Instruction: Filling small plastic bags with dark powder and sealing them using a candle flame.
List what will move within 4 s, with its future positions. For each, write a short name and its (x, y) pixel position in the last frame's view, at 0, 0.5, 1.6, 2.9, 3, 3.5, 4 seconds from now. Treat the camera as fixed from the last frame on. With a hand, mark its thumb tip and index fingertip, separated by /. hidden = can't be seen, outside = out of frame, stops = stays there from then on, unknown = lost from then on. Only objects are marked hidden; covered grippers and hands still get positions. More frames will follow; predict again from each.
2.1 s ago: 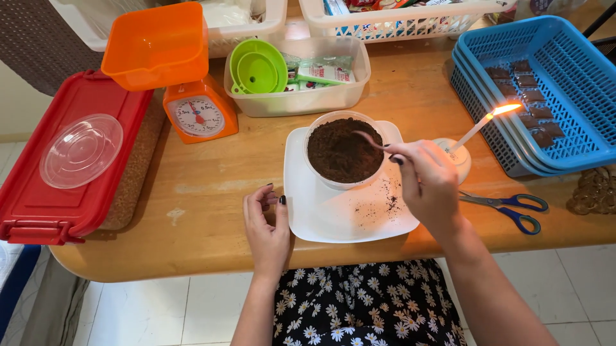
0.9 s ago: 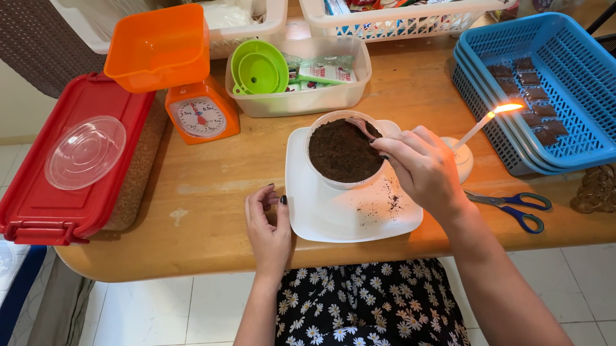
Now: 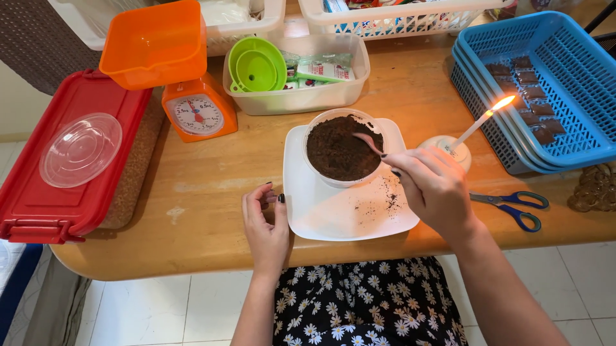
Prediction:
small mauve plastic spoon: (379, 152) (374, 140) (386, 143) (384, 148) (386, 147) (391, 142) (385, 152)
left hand: (280, 198)/(271, 187) (279, 198)/(270, 187) (280, 199)/(271, 188) (280, 199)/(274, 190) (280, 200)/(274, 190) (280, 202)/(276, 190) (267, 185)/(267, 174)
right hand: (395, 163)/(385, 161) (389, 146)/(379, 146) (405, 148)/(393, 149) (409, 153)/(393, 150) (414, 155)/(397, 152) (418, 146)/(402, 145) (433, 192)/(439, 169)

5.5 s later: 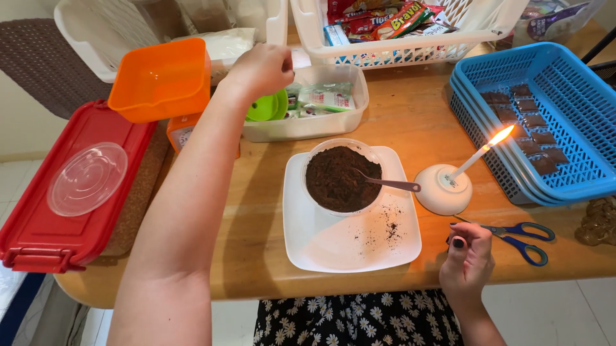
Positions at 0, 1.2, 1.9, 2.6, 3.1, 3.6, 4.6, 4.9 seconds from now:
narrow clear plastic bag: hidden (323, 309) (350, 304) (360, 327) (360, 327) (365, 330) (367, 342) (366, 342)
left hand: (283, 71)/(284, 78) (291, 333)/(288, 335) outside/(300, 323) (364, 319)/(356, 327) (368, 326)/(369, 307) (358, 313)/(368, 317) (346, 306)/(353, 301) (348, 310)/(357, 296)
right hand: (459, 239)/(455, 229) (380, 264)/(365, 259) (418, 244)/(414, 238) (363, 314)/(366, 314) (365, 309)/(378, 313) (368, 334)/(369, 314) (363, 333)/(352, 343) (363, 330)/(351, 340)

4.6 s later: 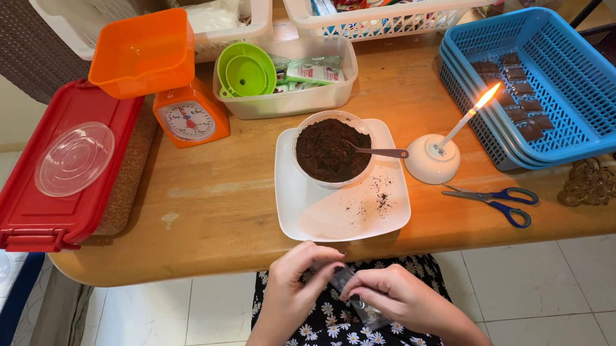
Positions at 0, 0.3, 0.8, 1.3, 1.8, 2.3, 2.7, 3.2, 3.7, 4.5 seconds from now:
narrow clear plastic bag: (358, 298) (357, 298) (360, 296) (362, 299) (359, 298) (349, 276) (331, 261) (318, 260) (329, 289) (344, 268)
left hand: (337, 264)/(343, 259) (339, 269)/(347, 255) (354, 314)/(355, 264) (347, 271)/(348, 274) (318, 252)/(319, 225) (344, 247)/(350, 249) (314, 225)/(331, 215) (291, 212)/(299, 208) (350, 258)/(354, 240) (351, 245)/(345, 243)
right hand: (354, 292)/(344, 302) (354, 289)/(344, 299) (357, 283)/(348, 296) (355, 287)/(345, 302) (353, 286)/(343, 297) (351, 282)/(339, 289) (338, 302)/(336, 306) (343, 307)/(330, 304) (364, 254)/(361, 245) (367, 227)/(369, 234)

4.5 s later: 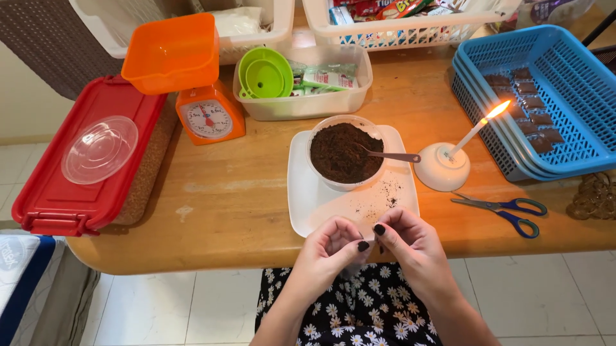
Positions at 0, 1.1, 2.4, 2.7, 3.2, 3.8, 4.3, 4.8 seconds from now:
small mauve plastic spoon: (387, 155) (388, 153) (391, 148) (394, 144) (392, 143) (392, 144) (394, 146) (398, 148)
narrow clear plastic bag: (354, 264) (325, 197) (313, 201) stops
left hand: (362, 242)/(357, 240) (345, 182)/(353, 184) (344, 192)/(353, 192) (344, 193)/(351, 196) (341, 191)/(351, 196) (342, 190)/(352, 194) (341, 189)/(351, 193) (344, 187)/(355, 190)
right hand: (379, 226)/(379, 233) (401, 171)/(409, 146) (410, 148)/(399, 146) (415, 145)/(405, 142) (415, 144)/(404, 142) (418, 144)/(407, 143) (430, 148)/(418, 145) (430, 156)/(421, 150)

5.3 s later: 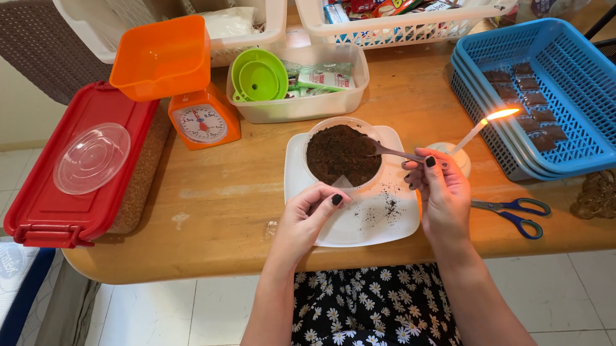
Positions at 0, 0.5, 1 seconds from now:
right hand: (430, 159)/(419, 151) (436, 156)/(421, 150) (454, 149)/(433, 152)

